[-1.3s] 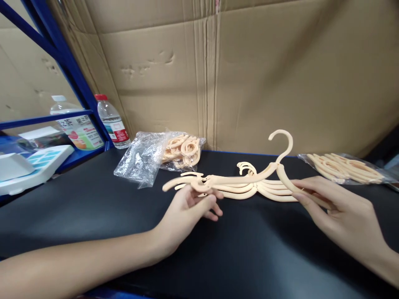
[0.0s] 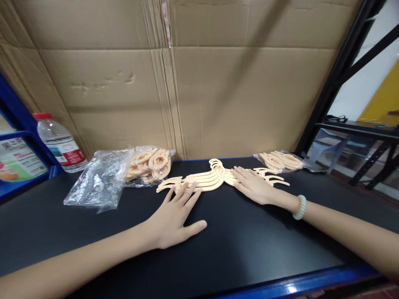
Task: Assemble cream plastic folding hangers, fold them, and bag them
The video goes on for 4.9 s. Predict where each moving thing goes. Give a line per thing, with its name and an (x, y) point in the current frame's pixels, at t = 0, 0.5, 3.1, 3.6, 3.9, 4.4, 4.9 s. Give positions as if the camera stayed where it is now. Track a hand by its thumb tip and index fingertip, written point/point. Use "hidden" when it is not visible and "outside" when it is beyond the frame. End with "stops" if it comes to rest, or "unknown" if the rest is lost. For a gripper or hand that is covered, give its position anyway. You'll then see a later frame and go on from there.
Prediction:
cream plastic folding hanger: (223, 179) (221, 177) (222, 177) (228, 167) (224, 168) (213, 174) (212, 173)
right hand: (234, 183)/(231, 171) (231, 181)/(229, 169) (248, 182)/(246, 184) (251, 175)/(252, 176) (249, 182)/(246, 180) (249, 181)/(248, 180) (259, 176)/(252, 174)

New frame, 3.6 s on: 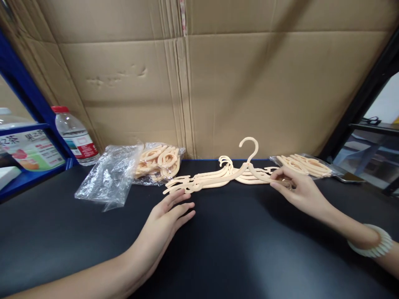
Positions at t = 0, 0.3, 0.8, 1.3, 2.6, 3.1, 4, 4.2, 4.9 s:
cream plastic folding hanger: (243, 169) (240, 171) (228, 177) (227, 176) (247, 223) (229, 234) (229, 238) (229, 227) (227, 220)
left hand: (187, 203)/(188, 191) (199, 208)/(196, 184) (197, 197)/(202, 197) (197, 197)/(201, 199) (212, 209)/(206, 210) (218, 210)/(213, 206) (223, 219)/(222, 210) (218, 216)/(219, 201) (210, 241)/(221, 222)
right hand: (271, 180)/(273, 181) (270, 189)/(265, 186) (270, 188)/(268, 186) (283, 183)/(274, 179) (271, 177)/(274, 176) (255, 228)/(239, 216) (258, 260)/(228, 223) (252, 253)/(227, 212) (253, 230)/(234, 216)

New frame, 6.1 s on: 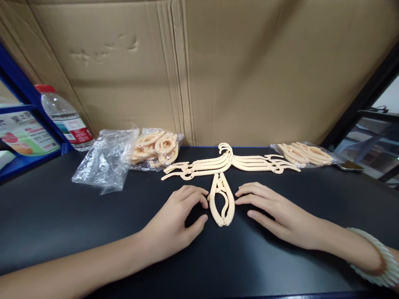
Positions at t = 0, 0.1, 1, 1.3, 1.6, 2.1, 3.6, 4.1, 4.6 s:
cream plastic folding hanger: (232, 163) (232, 163) (232, 163) (232, 163) (232, 163) (233, 163) (220, 174) (226, 159) (223, 159)
left hand: (202, 216)/(208, 213) (202, 216)/(208, 213) (200, 212)/(206, 212) (200, 213)/(206, 213) (200, 211)/(206, 211) (200, 206)/(205, 199) (203, 206)/(206, 171) (196, 181)/(197, 182) (196, 182)/(196, 185)
right hand: (250, 213)/(234, 208) (250, 214)/(234, 207) (251, 214)/(234, 208) (250, 214)/(234, 208) (265, 180)/(255, 175) (264, 170)/(265, 172) (268, 183)/(258, 181) (271, 174)/(259, 170) (275, 173)/(262, 166)

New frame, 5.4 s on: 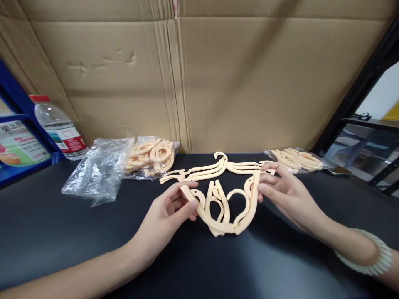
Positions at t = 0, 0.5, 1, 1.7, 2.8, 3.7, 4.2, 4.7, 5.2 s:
cream plastic folding hanger: (218, 208) (218, 208) (218, 208) (215, 205) (208, 203) stops
cream plastic folding hanger: (233, 223) (221, 223) (223, 210) (246, 197) (231, 203) stops
left hand: (201, 199)/(199, 187) (206, 207)/(205, 195) (209, 224)/(214, 206) (205, 237)/(218, 202) (199, 235)/(212, 217) (195, 214)/(204, 200) (194, 203)/(194, 205) (195, 205)/(193, 209) (195, 206)/(193, 210)
right hand: (260, 183)/(260, 172) (250, 238)/(225, 217) (251, 246)/(228, 209) (255, 195)/(247, 188) (251, 232)/(231, 216) (250, 223)/(233, 210) (251, 219)/(234, 210) stops

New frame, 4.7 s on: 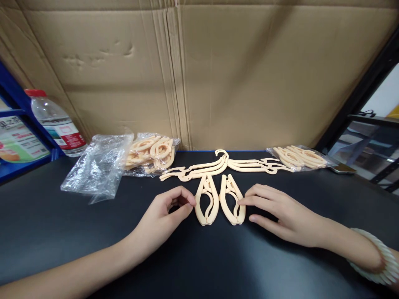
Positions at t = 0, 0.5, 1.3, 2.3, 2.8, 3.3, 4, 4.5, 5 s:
cream plastic folding hanger: (227, 164) (227, 164) (227, 164) (227, 164) (228, 166) (245, 146) (226, 165) (223, 164) (223, 167)
left hand: (196, 203)/(194, 207) (195, 204)/(194, 208) (195, 204)/(194, 207) (196, 205)/(195, 209) (195, 206)/(195, 210) (191, 197)/(187, 176) (191, 192)/(193, 194) (189, 190)/(190, 200) (187, 189)/(190, 198)
right hand: (253, 217)/(235, 208) (252, 216)/(236, 207) (253, 215)/(237, 206) (254, 202)/(243, 198) (260, 175)/(256, 175) (266, 166)/(269, 166) (263, 180)/(254, 176) (271, 171)/(268, 167) (264, 178)/(259, 170)

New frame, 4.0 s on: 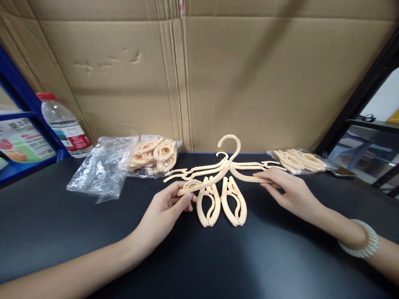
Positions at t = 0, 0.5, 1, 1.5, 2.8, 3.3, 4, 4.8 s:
cream plastic folding hanger: (228, 167) (225, 166) (225, 169) (237, 220) (234, 199) (233, 201) (233, 207) (256, 206)
left hand: (194, 192)/(196, 194) (192, 191)/(193, 201) (191, 190)/(193, 199) (202, 195)/(198, 206) (214, 225)/(225, 198) (217, 228)/(225, 191) (216, 243)/(229, 199) (205, 236)/(223, 216)
right hand: (264, 182)/(255, 178) (272, 173)/(269, 169) (265, 180)/(260, 172) (262, 182)/(272, 180) (256, 214)/(239, 185) (257, 224)/(237, 188) (260, 229)/(235, 195) (257, 212)/(247, 191)

